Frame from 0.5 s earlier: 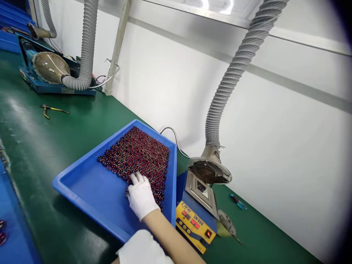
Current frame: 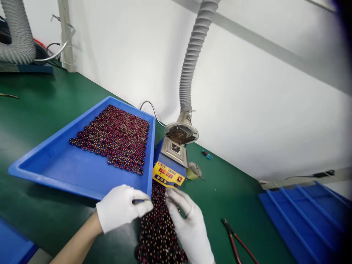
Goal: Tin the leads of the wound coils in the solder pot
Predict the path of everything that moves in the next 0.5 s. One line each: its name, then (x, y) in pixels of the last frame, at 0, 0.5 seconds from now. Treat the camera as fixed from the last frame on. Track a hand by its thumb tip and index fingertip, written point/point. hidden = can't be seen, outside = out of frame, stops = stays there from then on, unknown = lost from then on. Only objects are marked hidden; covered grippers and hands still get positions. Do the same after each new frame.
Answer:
left hand: (151, 204)/(148, 212) (151, 196)/(150, 197)
right hand: (168, 201)/(162, 193) (134, 238)/(139, 230)

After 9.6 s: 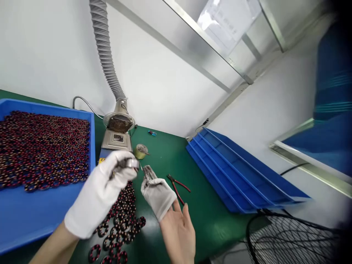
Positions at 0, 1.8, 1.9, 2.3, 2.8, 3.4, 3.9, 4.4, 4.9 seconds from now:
wound toroidal coil: hidden hidden hidden hidden (139, 154) (133, 155) (134, 157) (131, 159) (127, 157)
small steel ring fixture: (131, 164) hidden (146, 245) (138, 168) (135, 158) (132, 159) (133, 162) (131, 161) (127, 162)
right hand: (186, 200)/(171, 189) (149, 181)/(149, 196) (150, 172)/(150, 190) (149, 159)/(139, 148) (139, 157)/(136, 148) (141, 154)/(136, 151) (152, 151)/(149, 147) (135, 155)/(128, 151) (131, 158)/(124, 152)

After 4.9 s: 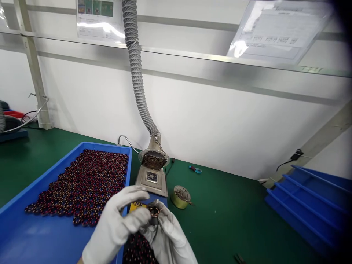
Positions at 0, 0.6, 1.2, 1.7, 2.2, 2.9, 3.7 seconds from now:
wound toroidal coil: (154, 211) (155, 213) (156, 215) (158, 217) (158, 218) (155, 220) (150, 228)
small steel ring fixture: (153, 220) (155, 220) (156, 220) (159, 226) (158, 227) (160, 236) hidden
left hand: (146, 209)/(150, 201) (151, 215)/(156, 213) (158, 225)/(161, 211) (145, 224)/(155, 218) (145, 223)/(151, 215) (138, 204)/(139, 204) (151, 212)/(151, 203)
right hand: (158, 214)/(152, 202) (155, 216)/(152, 203) (163, 216)/(156, 206) (160, 216)/(155, 206) (161, 216)/(152, 208) (152, 229)/(156, 225) (154, 243)/(156, 236)

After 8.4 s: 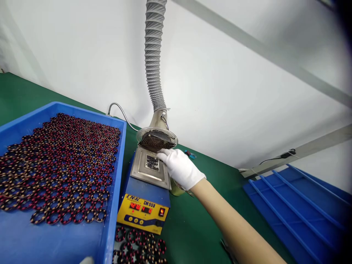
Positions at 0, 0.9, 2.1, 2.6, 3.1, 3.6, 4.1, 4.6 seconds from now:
wound toroidal coil: (155, 161) (112, 210) hidden hidden hidden hidden hidden hidden
right hand: (166, 160)/(158, 157) (106, 222)/(115, 195) outside outside outside unknown

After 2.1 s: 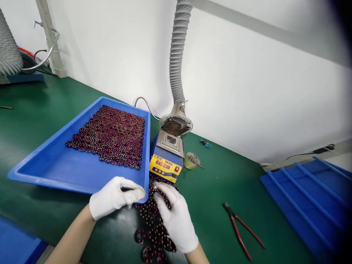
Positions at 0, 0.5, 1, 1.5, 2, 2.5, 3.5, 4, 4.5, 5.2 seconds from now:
wound toroidal coil: hidden hidden hidden (207, 167) (213, 170) (204, 167) hidden hidden (201, 166) (196, 170)
small steel ring fixture: (127, 189) (130, 191) (132, 192) (164, 184) (209, 173) (201, 173) hidden hidden (201, 171) (197, 177)
left hand: (143, 194)/(144, 198) (149, 193)/(144, 201) (151, 194)/(144, 204) (192, 184)/(195, 162) (204, 175)/(211, 163) (193, 170)/(203, 162) (192, 166)/(199, 169) (190, 164)/(199, 168) (192, 174)/(210, 163) (180, 157)/(186, 159)
right hand: (155, 196)/(151, 187) (142, 215)/(140, 213) (137, 221)/(139, 214) (222, 171)/(212, 159) (223, 177)/(212, 166) (221, 167)/(212, 158) (198, 171)/(187, 160) (190, 170)/(184, 160) (211, 169)/(198, 162) (206, 173)/(194, 164)

